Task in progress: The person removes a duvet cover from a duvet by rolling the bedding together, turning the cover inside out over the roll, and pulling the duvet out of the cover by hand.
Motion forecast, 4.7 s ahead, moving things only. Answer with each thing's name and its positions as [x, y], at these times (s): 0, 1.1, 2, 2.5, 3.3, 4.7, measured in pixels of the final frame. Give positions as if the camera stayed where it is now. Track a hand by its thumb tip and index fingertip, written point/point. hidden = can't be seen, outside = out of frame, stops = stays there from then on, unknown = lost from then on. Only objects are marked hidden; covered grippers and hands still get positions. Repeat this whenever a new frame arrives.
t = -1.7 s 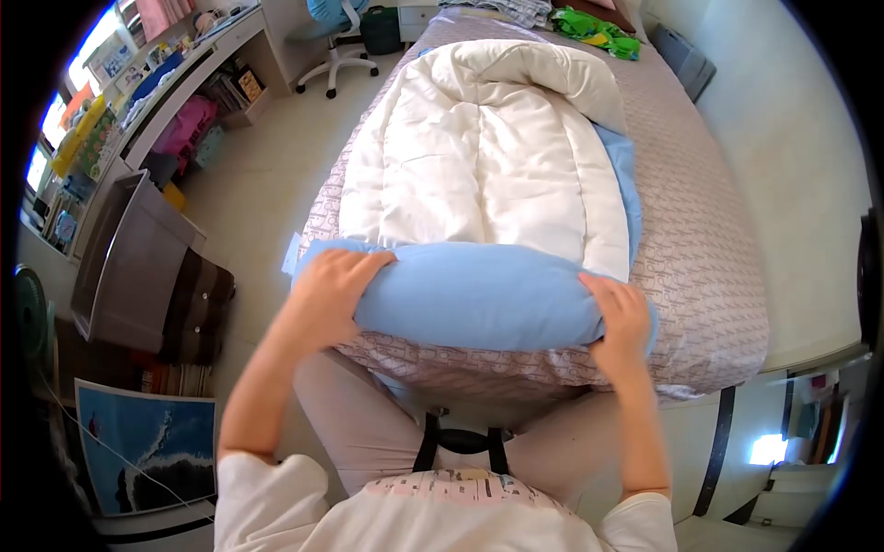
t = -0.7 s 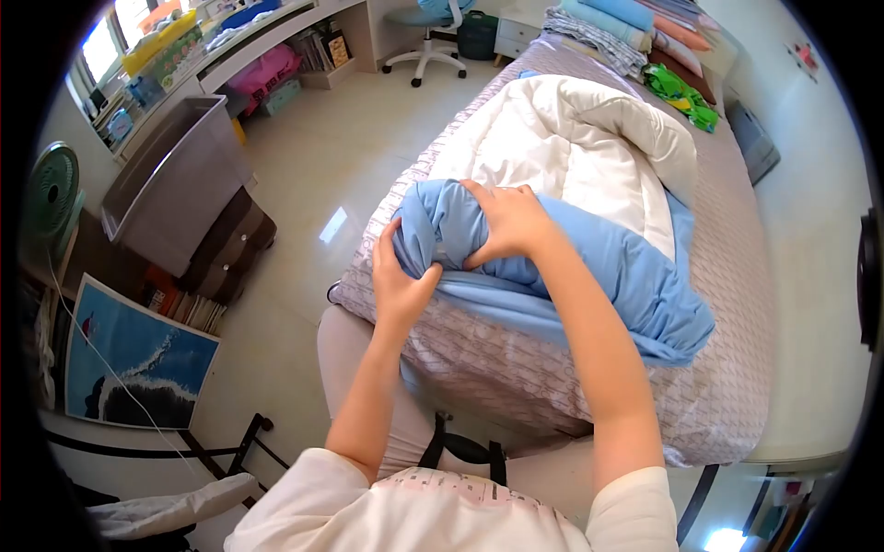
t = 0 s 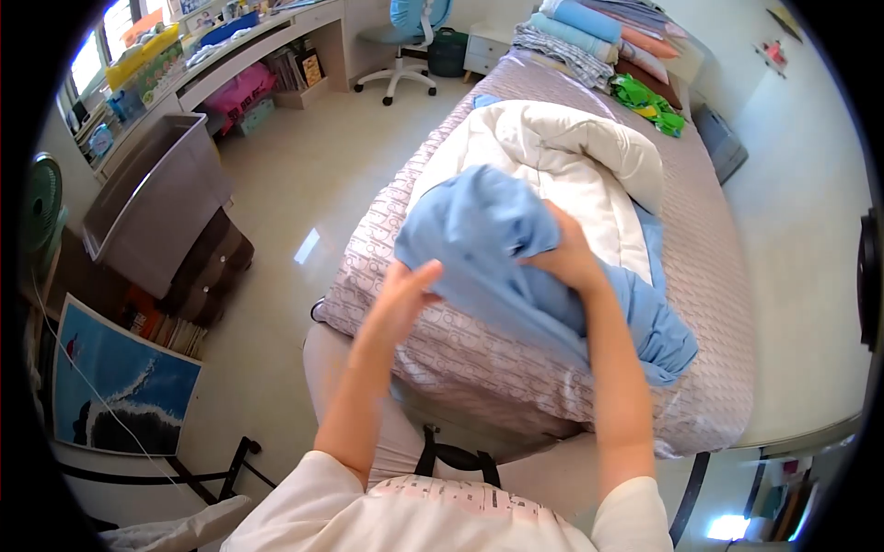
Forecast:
light blue duvet cover: [532, 276] [552, 315] [594, 335] [634, 360] [596, 351] [501, 354]
white quilted duvet: [559, 166] [537, 202] [531, 203] [543, 177] [523, 207] [510, 256]
left hand: [441, 264]/[428, 238] [387, 233]/[381, 201] [626, 381]/[671, 358] [656, 354]/[656, 332] [589, 368]/[597, 301] [415, 232]/[418, 183]
right hand: [512, 261]/[521, 208] [434, 307]/[463, 265] [637, 411]/[664, 379] [637, 397]/[643, 373] [660, 377]/[680, 364] [636, 291]/[680, 276]

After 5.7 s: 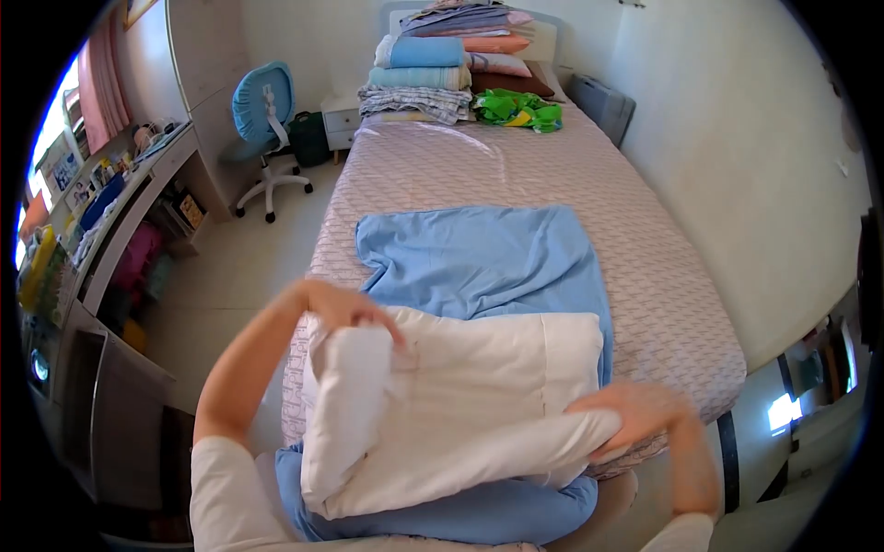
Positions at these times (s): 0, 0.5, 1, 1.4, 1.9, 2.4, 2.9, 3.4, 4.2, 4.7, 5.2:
light blue duvet cover: [481, 262] [474, 251] [482, 237] [480, 232] [507, 225] [507, 225] [507, 225] [442, 503] [436, 467] [404, 484] [381, 498]
white quilted duvet: [456, 400] [452, 399] [452, 399] [452, 399] [480, 362] [477, 363] [471, 302] [462, 334] [447, 295] [429, 299] [441, 317]
left hand: [368, 347]/[406, 328] [388, 189]/[377, 191] [391, 186]/[384, 166] [378, 193]/[381, 183] [408, 385]/[443, 309] [416, 297]/[422, 257] [401, 319]/[411, 283] [294, 485]/[266, 432] [377, 482]/[316, 442] [361, 472]/[311, 439] [321, 418]/[311, 381]
right hand: [598, 459]/[564, 420] [569, 234]/[580, 227] [573, 210]/[577, 196] [577, 231]/[579, 212] [578, 458]/[545, 434] [606, 429]/[584, 397] [522, 327]/[519, 298] [576, 477]/[592, 443] [560, 418]/[568, 377] [420, 450]/[393, 402] [426, 499]/[400, 469]

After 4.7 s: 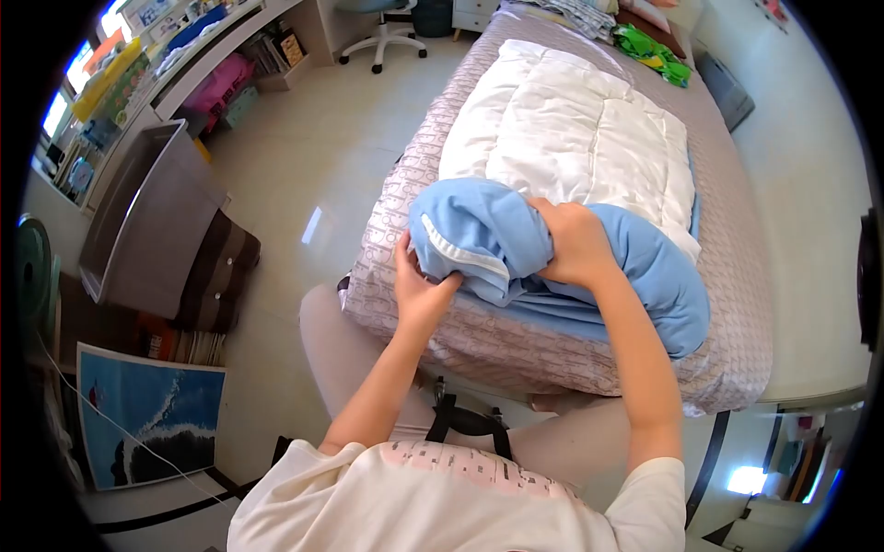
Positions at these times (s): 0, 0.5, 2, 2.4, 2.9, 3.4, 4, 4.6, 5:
light blue duvet cover: [539, 265] [521, 264] [627, 284] [632, 267] [633, 294] [590, 259] [559, 230] [551, 251] [541, 291]
white quilted duvet: [569, 141] [580, 156] [626, 162] [627, 144] [614, 164] [602, 140] [592, 130] [576, 132] [598, 171]
left hand: [457, 273]/[410, 227] [441, 198]/[445, 160] [607, 352]/[616, 331] [603, 326]/[609, 304] [502, 326]/[490, 299] [448, 225]/[447, 172] [441, 221]/[421, 192] [455, 248]/[440, 203] [487, 201]/[497, 177]
right hand: [532, 263]/[529, 200] [531, 310]/[526, 259] [659, 333]/[677, 304] [688, 332]/[682, 307] [662, 366]/[694, 322] [658, 334]/[683, 289] [572, 304]/[605, 197] [548, 234]/[538, 190] [550, 332]/[521, 283]

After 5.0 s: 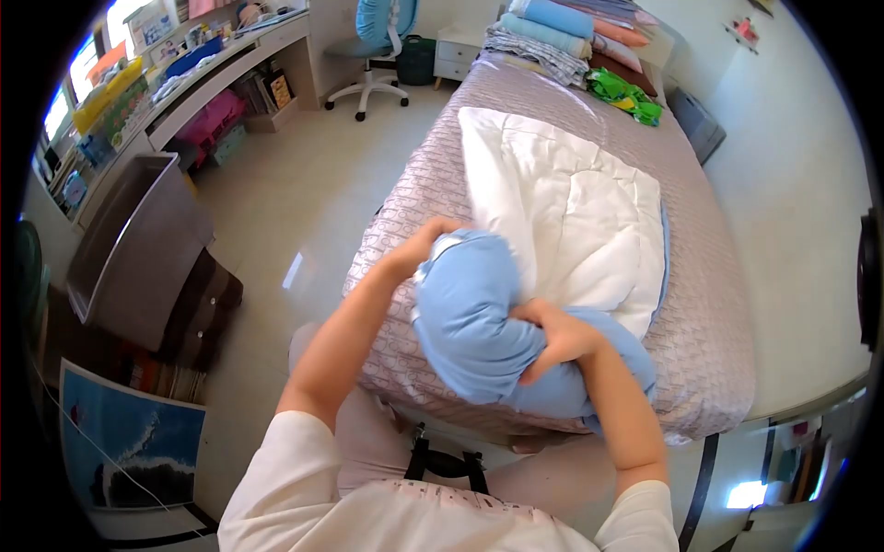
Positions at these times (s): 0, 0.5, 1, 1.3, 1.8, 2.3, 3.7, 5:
light blue duvet cover: [508, 338] [529, 324] [566, 334] [564, 315] [550, 308] [538, 305] [615, 321] [564, 299]
white quilted duvet: [566, 221] [571, 208] [617, 233] [625, 224] [614, 214] [601, 207] [669, 238] [587, 197]
left hand: [460, 255]/[470, 232] [428, 334]/[429, 252] [502, 368]/[553, 336] [579, 381]/[578, 354] [591, 402]/[592, 381] [584, 406]/[601, 389] [644, 353]/[684, 328] [489, 361]/[457, 328]
right hand: [520, 376]/[492, 331] [501, 285]/[486, 261] [599, 399]/[663, 381] [638, 381]/[671, 338] [618, 350]/[663, 309] [628, 358]/[630, 317] [632, 396]/[647, 369] [596, 352]/[641, 268]

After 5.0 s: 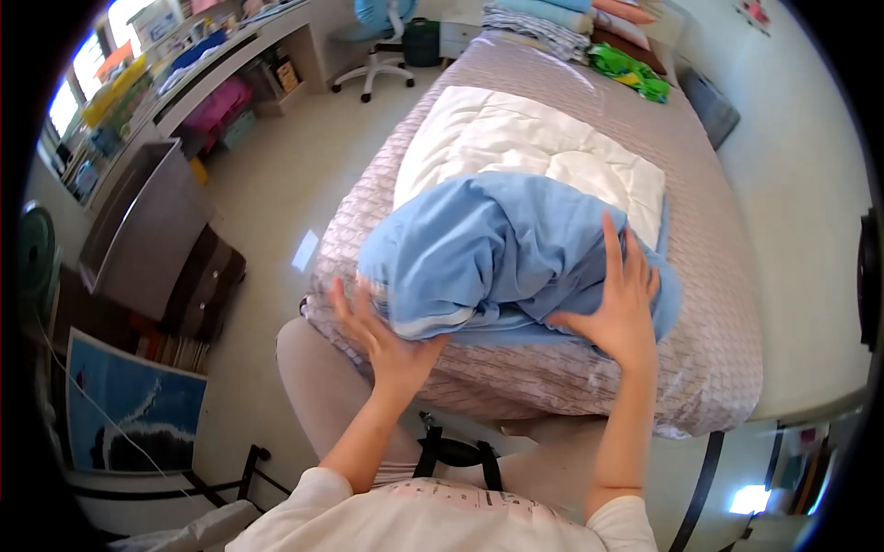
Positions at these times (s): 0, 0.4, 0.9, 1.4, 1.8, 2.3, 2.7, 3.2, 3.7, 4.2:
light blue duvet cover: [511, 255] [504, 265] [504, 281] [489, 299] [467, 327] [498, 301] [524, 302] [521, 311] [518, 306] [500, 299]
white quilted duvet: [532, 145] [499, 140] [493, 153] [500, 160] [500, 181] [553, 181] [571, 196] [576, 200] [578, 194] [549, 179]
left hand: [436, 322]/[389, 280] [450, 311]/[387, 286] [404, 259]/[386, 194] [386, 308]/[393, 284] [386, 263]/[394, 240] [392, 330]/[336, 271] [408, 316]/[399, 233] [335, 293]/[327, 242] [515, 376]/[514, 357] [480, 356]/[469, 329]
right hand: [555, 320]/[603, 223] [472, 241]/[440, 179] [546, 284]/[528, 246] [459, 255]/[455, 199] [449, 312]/[428, 295] [416, 234]/[425, 204] [567, 397]/[597, 363] [641, 366]/[655, 340] [591, 389]/[620, 305] [525, 299]/[506, 251]

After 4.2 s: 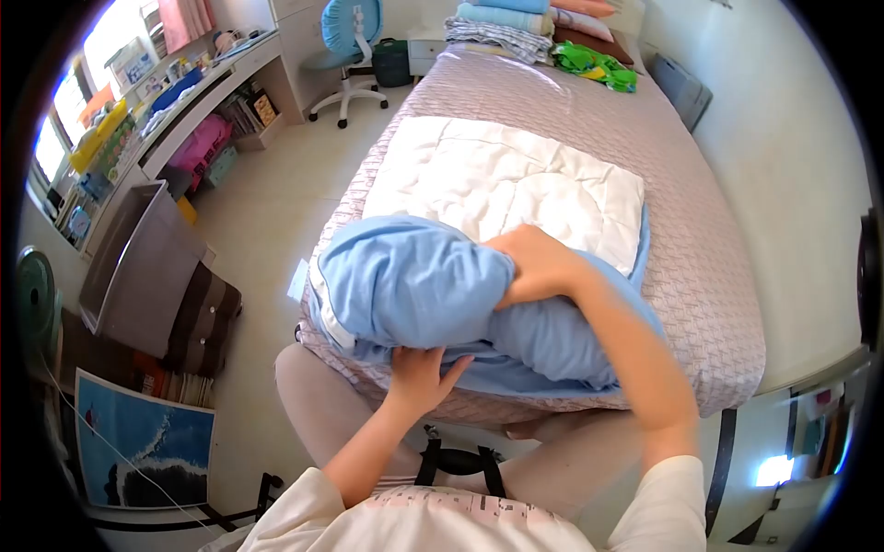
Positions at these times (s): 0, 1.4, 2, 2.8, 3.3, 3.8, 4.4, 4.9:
light blue duvet cover: [477, 304] [441, 288] [443, 305] [501, 281] [509, 274] [531, 297] [531, 253] [502, 240]
white quilted duvet: [511, 182] [442, 161] [454, 170] [527, 170] [565, 182] [577, 185] [561, 156] [517, 147]
left hand: [466, 361]/[453, 336] [350, 310]/[341, 288] [352, 257]/[352, 260] [413, 318]/[438, 224] [566, 307]/[627, 280] [563, 284]/[610, 250] [562, 217]/[576, 201] [434, 296]/[465, 212]
right hand: [499, 300]/[475, 256] [410, 221]/[400, 218] [422, 266]/[388, 252] [557, 369]/[563, 297] [608, 344]/[637, 286] [587, 360]/[604, 342] [606, 313]/[659, 302] [591, 276]/[633, 197]

